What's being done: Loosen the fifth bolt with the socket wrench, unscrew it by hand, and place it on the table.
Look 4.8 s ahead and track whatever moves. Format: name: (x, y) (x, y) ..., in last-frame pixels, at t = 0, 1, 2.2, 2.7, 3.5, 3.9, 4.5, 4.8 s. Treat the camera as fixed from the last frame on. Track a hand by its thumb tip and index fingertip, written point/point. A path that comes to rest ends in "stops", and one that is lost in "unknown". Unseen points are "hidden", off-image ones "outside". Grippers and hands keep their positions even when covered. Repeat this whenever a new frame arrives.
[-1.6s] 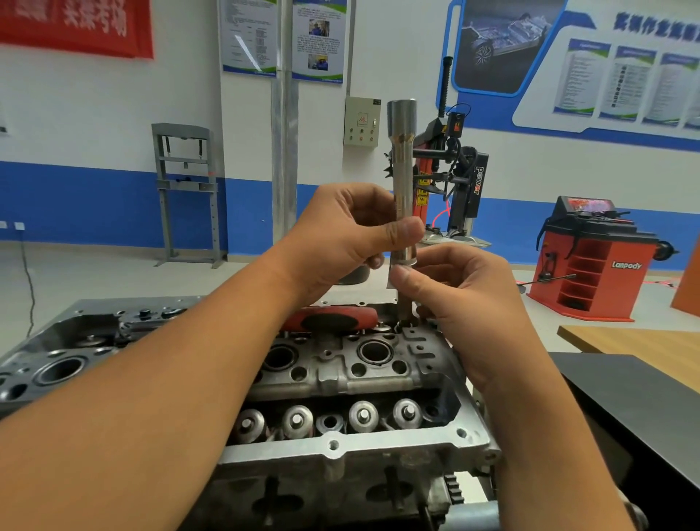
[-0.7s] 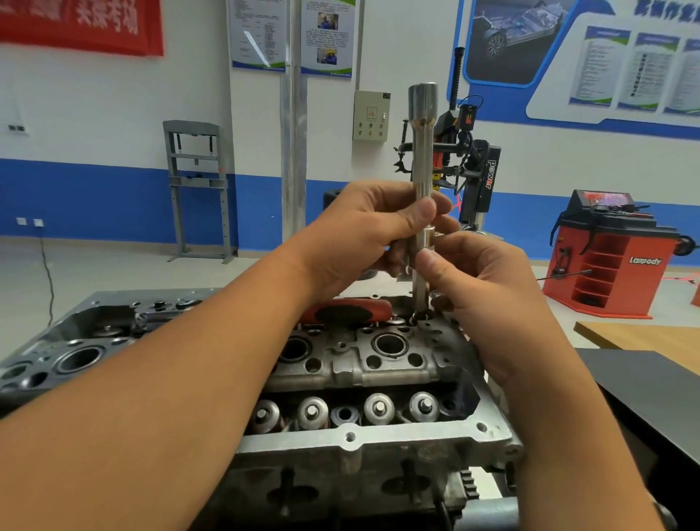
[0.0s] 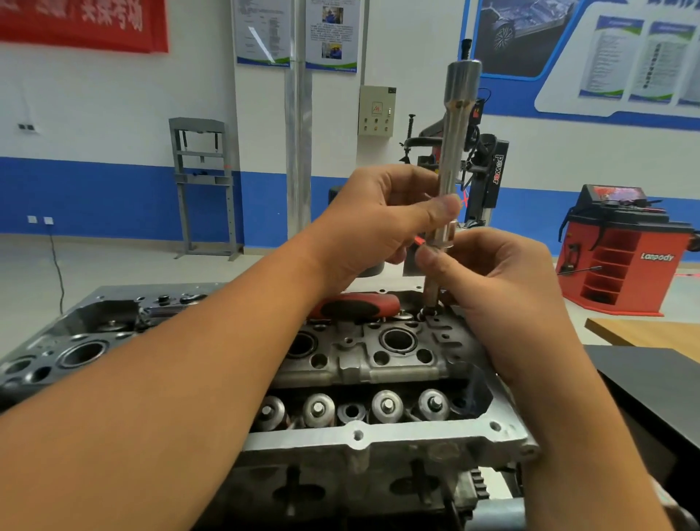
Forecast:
left hand: (443, 204)/(446, 198) (430, 203)/(449, 207) (445, 203)/(455, 209) (425, 198)/(447, 206) (437, 193)/(450, 207) (443, 199)/(445, 211) (442, 209)/(443, 212) (438, 207)/(452, 207)
right hand: (419, 248)/(426, 254) (428, 240)/(429, 249) (426, 237)/(432, 245) (430, 238)/(432, 246) (424, 241)/(431, 251) (424, 244)/(434, 250) (428, 238)/(425, 252) (433, 236)/(430, 243)

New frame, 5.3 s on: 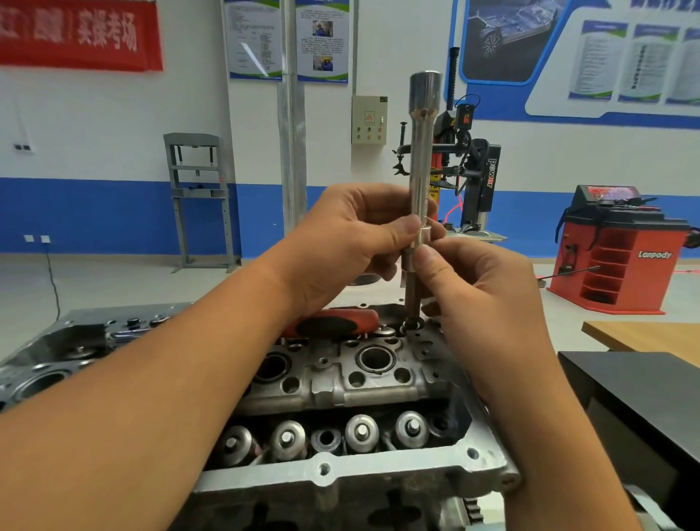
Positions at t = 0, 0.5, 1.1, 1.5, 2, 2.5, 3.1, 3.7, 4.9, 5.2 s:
steel socket extension bar with bit: (419, 196) (413, 196) (404, 197) (412, 195) (419, 194) (410, 193) stops
left hand: (417, 225)/(431, 215) (410, 222)/(424, 217) (423, 229)/(411, 225) (415, 219)/(410, 222) (421, 219)/(411, 217) (418, 210)/(426, 216) (403, 212)/(423, 213) (425, 220)/(418, 221) (416, 205)/(431, 217) (427, 220)/(398, 227)
right hand: (415, 246)/(407, 259) (415, 247)/(420, 266) (399, 254)/(406, 270) (399, 258)/(405, 268) (394, 268)/(406, 269) (399, 263)/(401, 267) (407, 255)/(405, 260) (391, 261)/(409, 263) (398, 250)/(410, 260) (396, 249)/(413, 259)

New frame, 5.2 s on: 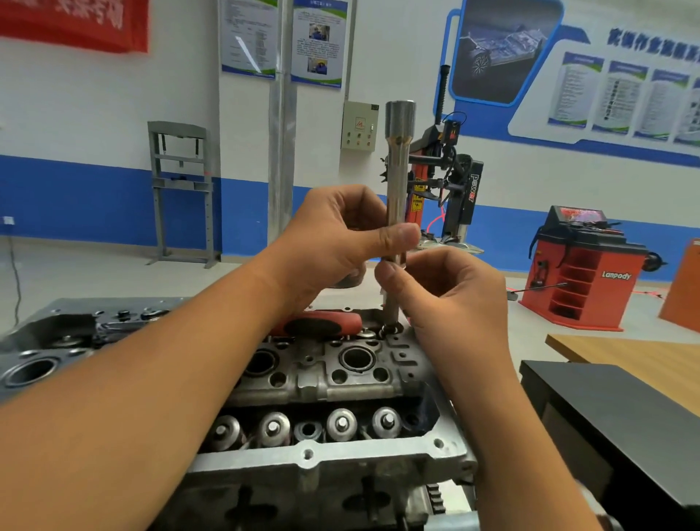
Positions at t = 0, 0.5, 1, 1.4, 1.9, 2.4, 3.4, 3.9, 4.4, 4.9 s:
left hand: (411, 236)/(384, 239) (408, 228)/(393, 238) (410, 236)/(392, 234) (409, 230)/(402, 226) (409, 230)/(394, 230) (406, 226)/(405, 231) (407, 221)/(410, 233) (406, 224)/(406, 233) (398, 221)/(406, 218) (408, 232)/(400, 215)
right hand: (382, 260)/(396, 270) (375, 266)/(399, 267) (377, 264)/(396, 265) (380, 263)/(398, 258) (380, 264)/(408, 258) (386, 263)/(408, 257) (389, 263)/(407, 256) (379, 265)/(406, 261) (381, 261)/(385, 262) (374, 269)/(391, 273)

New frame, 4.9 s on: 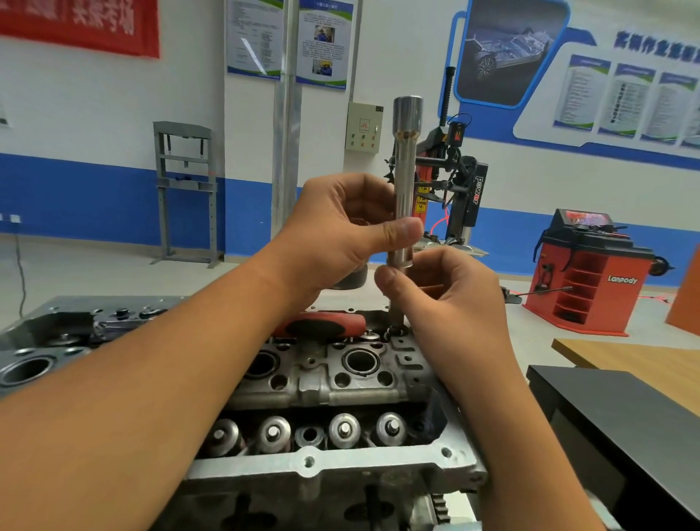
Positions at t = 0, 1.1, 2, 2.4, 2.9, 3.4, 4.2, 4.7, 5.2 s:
left hand: (415, 231)/(406, 214) (402, 218)/(412, 223) (412, 232)/(404, 228) (414, 232)/(400, 231) (409, 211)/(413, 221) (399, 219)/(413, 220) (395, 218)/(410, 221) stops
right hand: (379, 269)/(396, 273) (390, 260)/(386, 270) (380, 266)/(398, 269) (380, 267)/(402, 272) (381, 267)/(392, 273) (393, 261)/(384, 276) (400, 254)/(390, 265) (398, 252)/(398, 261) (395, 260)/(391, 262)

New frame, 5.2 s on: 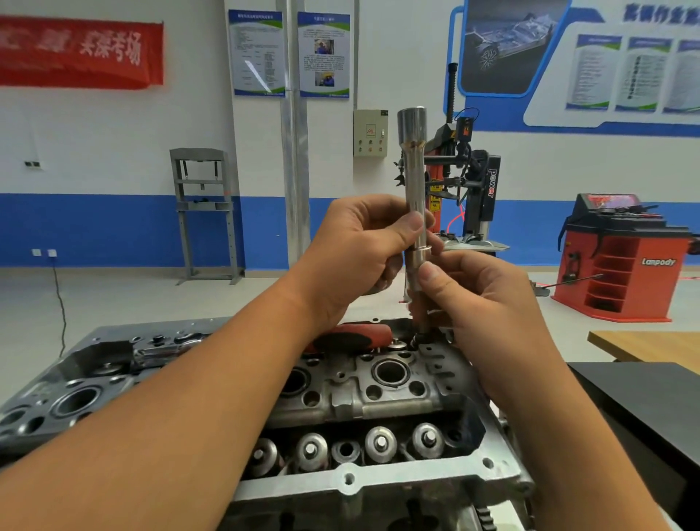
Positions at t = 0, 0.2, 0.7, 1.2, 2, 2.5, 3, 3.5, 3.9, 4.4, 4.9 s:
left hand: (411, 221)/(427, 228) (429, 224)/(413, 230) (421, 216)/(424, 215) (412, 218)/(429, 218) (412, 221)/(432, 213) (411, 230)/(428, 214) (417, 228)/(424, 213) (438, 235)/(423, 221) (426, 219)/(422, 211) (436, 227)/(420, 218) (429, 219)/(426, 221)
right hand: (416, 268)/(412, 270) (402, 281)/(415, 280) (409, 279)/(411, 267) (403, 289)/(412, 266) (417, 268)/(410, 265) (421, 267)/(413, 271) (407, 269)/(411, 271) (404, 273)/(418, 279) stops

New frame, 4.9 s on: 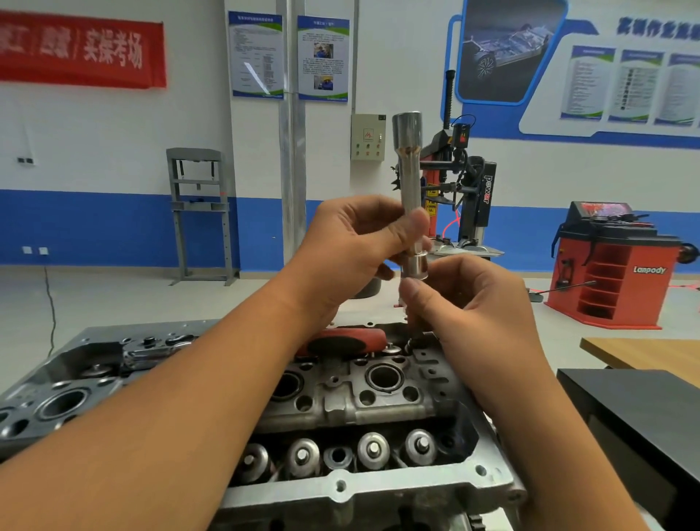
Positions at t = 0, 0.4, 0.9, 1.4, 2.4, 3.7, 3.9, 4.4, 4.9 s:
steel socket extension bar with bit: (412, 222) (418, 222) (421, 223) (414, 221) (412, 224) (414, 223) (417, 223) (438, 225) (416, 223)
left hand: (425, 224)/(422, 226) (427, 229)/(420, 230) (417, 235)/(427, 219) (417, 235)/(430, 226) (427, 222)/(426, 226) (431, 220)/(428, 223) (417, 208)/(433, 221) (433, 222)/(434, 211) (426, 219)/(432, 223)
right hand: (401, 282)/(411, 281) (399, 281)/(417, 284) (412, 273)/(405, 275) (417, 268)/(402, 272) (399, 289)/(402, 278) (398, 282)/(415, 277) (413, 274)/(410, 271) (404, 278)/(417, 280) (407, 279)/(408, 280)

